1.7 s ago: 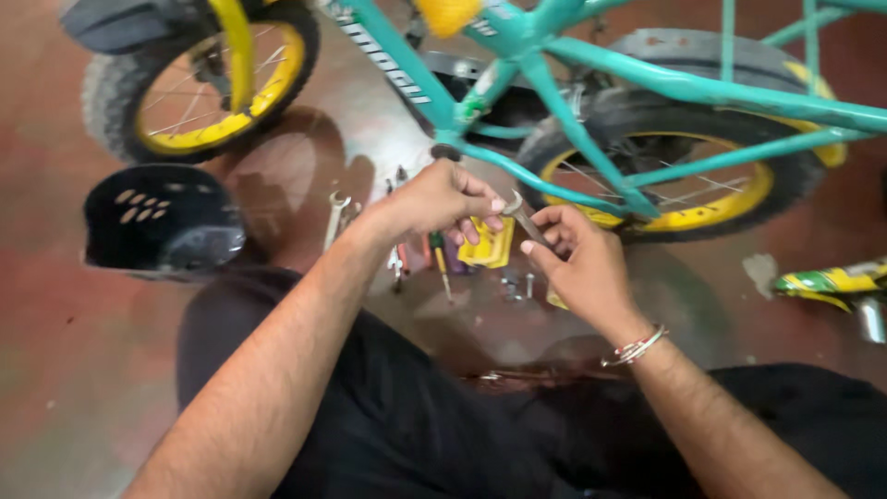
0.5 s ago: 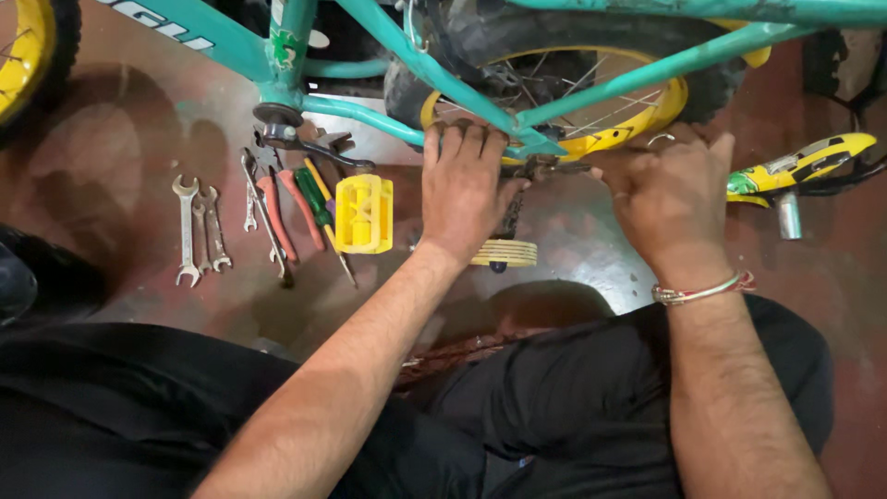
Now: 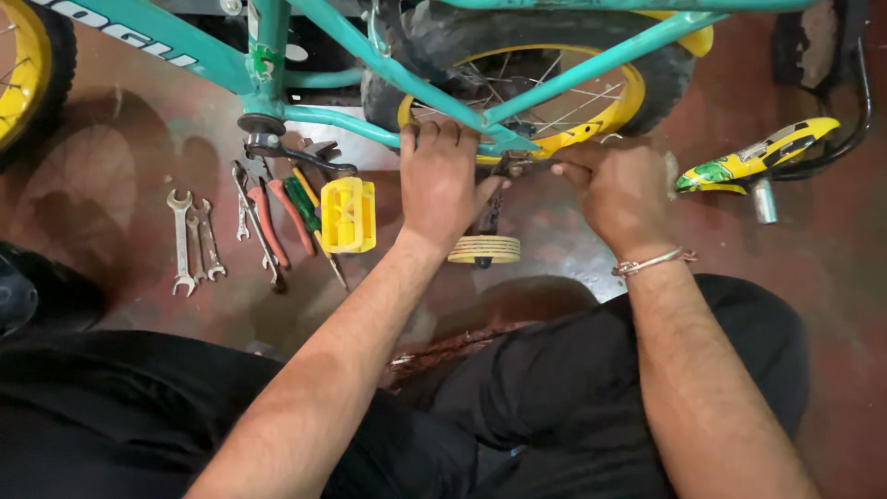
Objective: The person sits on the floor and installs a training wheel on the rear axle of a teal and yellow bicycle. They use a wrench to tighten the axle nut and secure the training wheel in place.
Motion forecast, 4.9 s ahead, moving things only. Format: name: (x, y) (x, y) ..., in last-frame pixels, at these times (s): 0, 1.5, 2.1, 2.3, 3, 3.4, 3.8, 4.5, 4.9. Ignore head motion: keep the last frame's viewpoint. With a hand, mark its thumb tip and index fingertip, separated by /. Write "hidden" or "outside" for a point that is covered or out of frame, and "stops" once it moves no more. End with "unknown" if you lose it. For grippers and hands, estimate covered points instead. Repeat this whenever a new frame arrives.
yellow training wheel with metal bracket: (485, 245) (485, 245) (485, 245) (511, 245) (529, 253) (514, 253) stops
left hand: (500, 184)/(472, 123) (486, 182)/(488, 135) (503, 198)/(471, 179) (519, 206)/(491, 199) (527, 201)/(512, 205) (518, 199)/(483, 173) (514, 188)/(476, 129) (513, 178)/(477, 132) (512, 176)/(480, 136)
right hand: (555, 168)/(558, 155) (549, 184)/(569, 178) (573, 173)/(573, 161) (567, 177)/(573, 160) (566, 175)/(571, 159) (562, 175)/(567, 158) (558, 172)/(564, 162) (546, 179)/(566, 174) (552, 143)/(544, 175)

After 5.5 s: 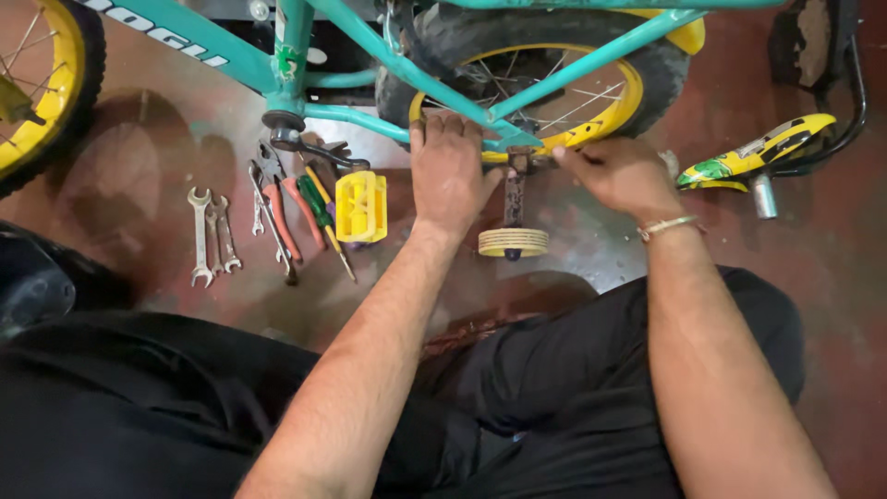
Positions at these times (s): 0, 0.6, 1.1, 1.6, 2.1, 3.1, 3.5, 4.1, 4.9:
right hand: (558, 155)/(577, 175) (546, 157)/(567, 143) (535, 149)/(571, 152) (551, 150)/(554, 166) (553, 165)/(562, 178) (531, 159)/(568, 151) (536, 146)/(570, 162) (551, 151)/(552, 163) (554, 162)/(591, 168)

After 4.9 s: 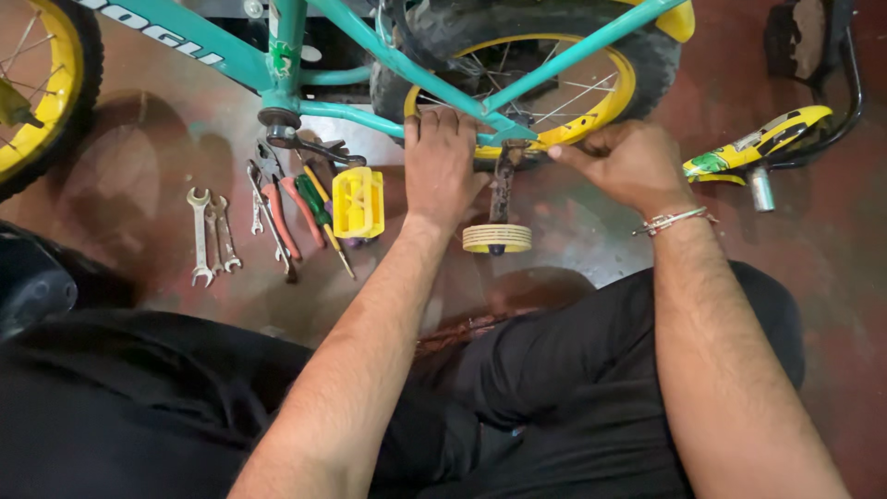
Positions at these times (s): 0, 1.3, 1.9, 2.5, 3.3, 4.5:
silver open-end wrench: (552, 152) (537, 150) (534, 151) (536, 148) (533, 151) (542, 154)
left hand: (486, 178)/(477, 123) (473, 146)/(469, 123) (483, 148)/(484, 137) (483, 157)/(488, 136) (482, 164)/(481, 139) (493, 179)/(483, 141)
right hand: (550, 156)/(587, 162) (527, 153)/(568, 148) (526, 149)/(566, 145) (530, 148)/(563, 144) (526, 152)/(559, 160) (546, 164)/(553, 158)

